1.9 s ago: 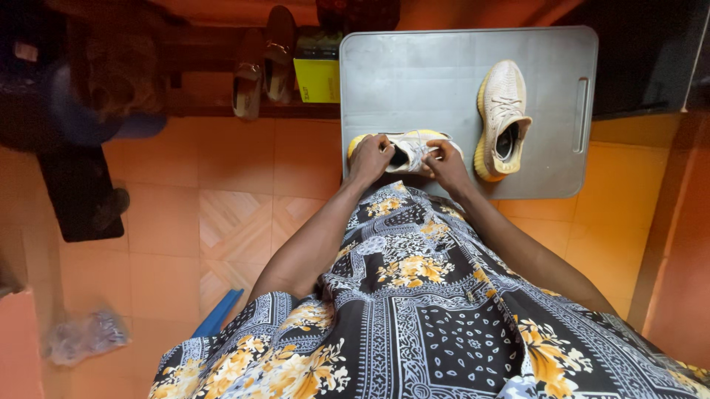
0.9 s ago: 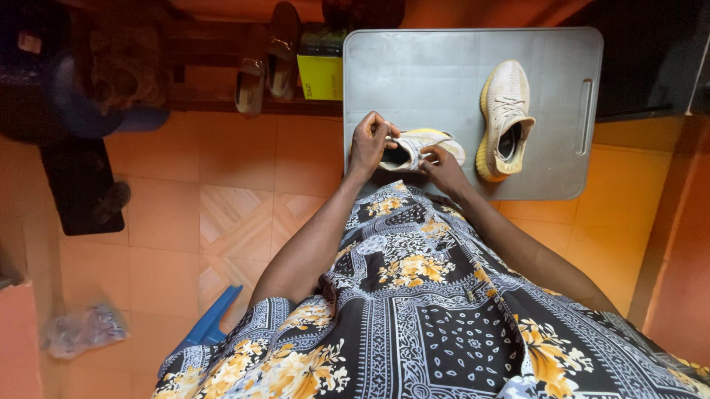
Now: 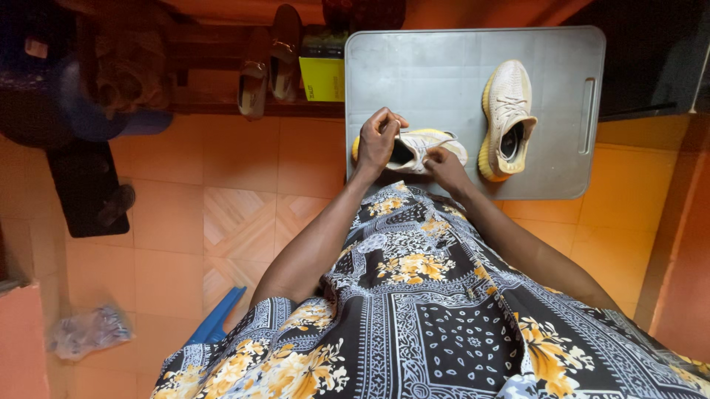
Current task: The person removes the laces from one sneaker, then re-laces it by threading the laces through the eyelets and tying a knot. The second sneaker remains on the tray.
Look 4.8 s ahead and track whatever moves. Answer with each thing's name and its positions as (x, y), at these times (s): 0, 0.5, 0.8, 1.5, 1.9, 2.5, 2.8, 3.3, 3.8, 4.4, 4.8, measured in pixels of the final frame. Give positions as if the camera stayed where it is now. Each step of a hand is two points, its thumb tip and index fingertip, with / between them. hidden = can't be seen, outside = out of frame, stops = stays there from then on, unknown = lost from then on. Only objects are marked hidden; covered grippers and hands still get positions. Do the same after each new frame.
cream knit sneaker with yellow sole: (413, 152) (412, 150) (411, 152) (412, 152) (413, 151) (410, 149) (412, 149) (415, 150) (418, 148) (422, 136) (422, 135)
white shoelace: (422, 150) (421, 148) (421, 150) (413, 141) (413, 139) (439, 155) (440, 155) (424, 152) (423, 147) (424, 138) (424, 137)
left hand: (397, 120)/(398, 128) (394, 131)/(383, 122) (391, 132)/(386, 120) (412, 127)/(412, 138) (412, 122)/(415, 127) (442, 154)/(438, 158) (440, 160)/(434, 160) (422, 152)/(405, 152) (407, 154)/(408, 155) (413, 149)/(409, 153) (413, 148)/(409, 152)
right hand: (425, 161)/(424, 155) (440, 139)/(433, 131) (434, 146)/(432, 144) (419, 131)/(417, 128) (418, 156)/(417, 160) (453, 133)/(439, 130) (458, 122)/(450, 118) (441, 146)/(438, 144) (424, 169)/(425, 171) (429, 160)/(430, 164) (428, 158)/(430, 162)

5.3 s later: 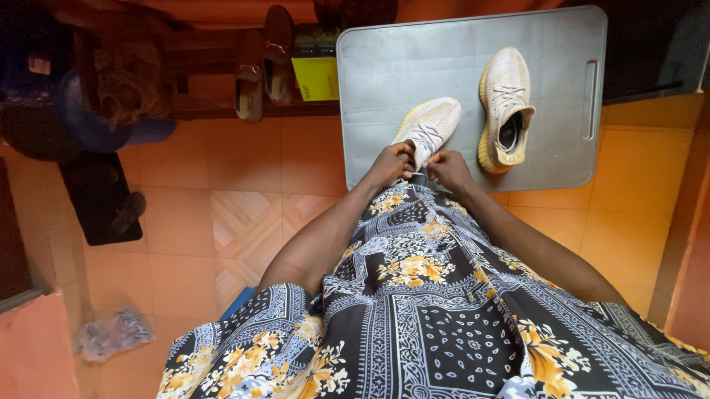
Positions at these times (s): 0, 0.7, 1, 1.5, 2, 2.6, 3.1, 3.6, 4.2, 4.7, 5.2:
cream knit sneaker with yellow sole: (422, 137) (419, 145) (419, 147) (421, 154) stops
white shoelace: (425, 140) (425, 150) (424, 156) (422, 166) (421, 167) (424, 164) (426, 153) (423, 160) stops
left hand: (408, 157)/(414, 155) (406, 167)/(408, 159) (404, 167)/(405, 165) (405, 154)/(408, 157) (395, 142)/(399, 146) (411, 156)/(407, 158) (407, 174)/(412, 163) (404, 171)/(403, 170) (405, 155)/(401, 162) (394, 155)/(396, 160) (400, 158)/(400, 164)
right hand: (427, 166)/(428, 168) (424, 177)/(418, 176) (433, 172)/(432, 172) (431, 175)/(437, 176) (437, 170)/(441, 173) (445, 162)/(445, 167) (439, 155)/(438, 157) (427, 165)/(425, 167) (425, 172)/(427, 175) (426, 173)/(426, 177) (425, 174)/(428, 169)

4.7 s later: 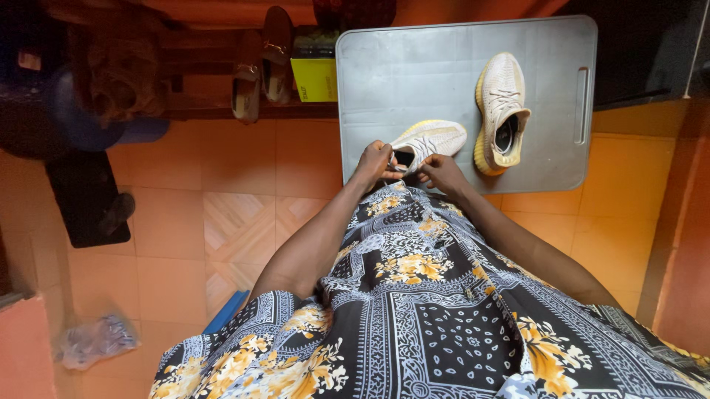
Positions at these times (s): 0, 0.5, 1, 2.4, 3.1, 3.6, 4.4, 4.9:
cream knit sneaker with yellow sole: (417, 149) (414, 149) (415, 138) (415, 138) (417, 136) (416, 135) (412, 133) (410, 130)
white shoelace: (415, 157) (417, 153) (415, 145) (406, 159) (401, 165) (399, 159) (414, 142) (413, 140)
left hand: (389, 149)/(391, 154) (395, 153)/(395, 158) (398, 147)/(401, 151) (397, 133)/(396, 151) (407, 145)/(411, 139) (398, 125)/(406, 121) (400, 154)/(405, 156) (403, 151)/(405, 150)
right hand: (421, 168)/(421, 171) (419, 168)/(422, 164) (419, 166)/(420, 151) (408, 162)/(407, 169) (404, 165)/(402, 168) (413, 150)/(406, 154) (429, 150)/(426, 141) (424, 167)/(419, 149)

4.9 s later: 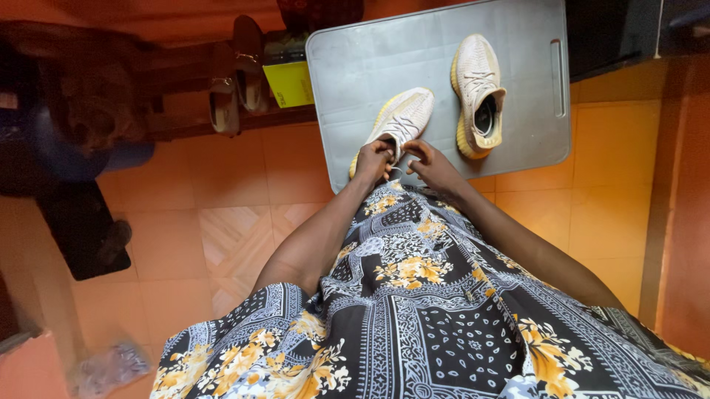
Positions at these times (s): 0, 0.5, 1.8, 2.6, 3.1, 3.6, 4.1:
white shoelace: (399, 140) (399, 140) (400, 139) (413, 143) (416, 157) (405, 145) (407, 140)
right hand: (413, 166)/(407, 148) (408, 176)/(400, 152) (408, 154)/(413, 153) (462, 124)/(461, 125) (451, 140)/(450, 140) (410, 153)/(414, 150) (430, 136)/(428, 142)

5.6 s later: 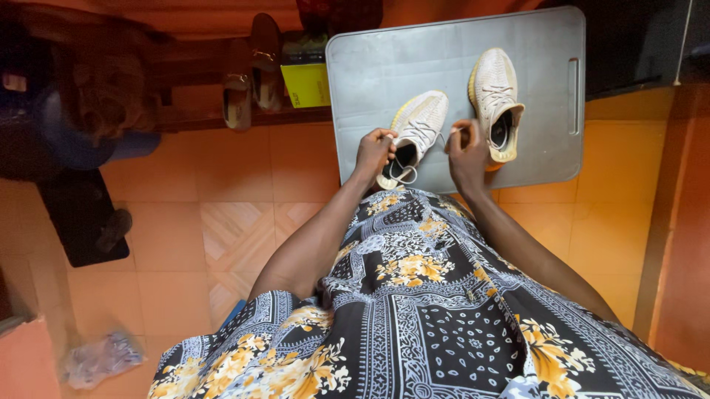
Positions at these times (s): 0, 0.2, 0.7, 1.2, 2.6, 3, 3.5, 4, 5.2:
cream knit sneaker with yellow sole: (414, 139) (413, 139) (414, 138) (414, 138) (410, 137) (414, 132) (412, 131) (398, 154) (401, 153)
white shoelace: (420, 137) (419, 138) (419, 140) (412, 155) (416, 154) (421, 149) (422, 148) (418, 143) (423, 153)
left hand: (390, 137)/(397, 137) (381, 133)/(386, 130) (388, 143)/(390, 142) (398, 163)/(392, 185) (412, 160)/(409, 164) (406, 147)/(407, 130) (406, 137)/(401, 138) (412, 154)/(405, 155) (394, 174)/(423, 155)
right hand: (453, 133)/(454, 132) (442, 145)/(445, 149) (417, 173)/(422, 181) (421, 159)/(415, 165) (420, 156)/(418, 158) (429, 148)/(423, 147) (428, 158)/(424, 153) (432, 152)/(431, 150) (427, 171)/(420, 168)

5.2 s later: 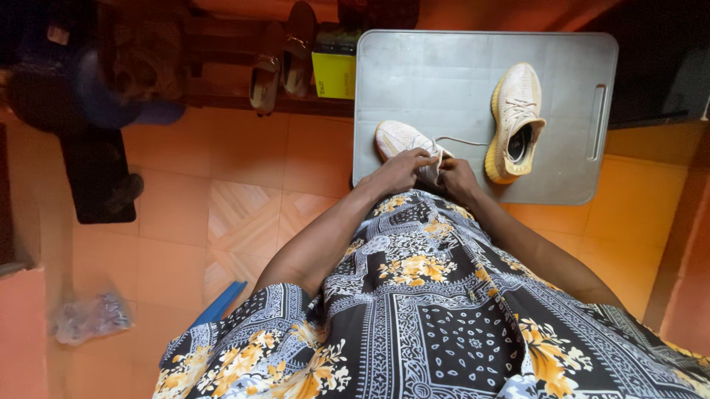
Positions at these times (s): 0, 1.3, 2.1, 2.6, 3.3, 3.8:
white shoelace: (438, 157) (433, 150) (424, 155) (419, 151) (431, 153) (428, 150)
left hand: (408, 174)/(439, 159) (421, 172)/(417, 168) (403, 142)/(399, 142) (385, 132)/(381, 131) (423, 169)/(419, 163) (421, 170)/(417, 169)
right hand: (440, 175)/(433, 171) (435, 176)/(433, 167) (448, 164)/(452, 155) (443, 170)/(448, 160) (438, 170)/(437, 165) (439, 171)/(437, 165)

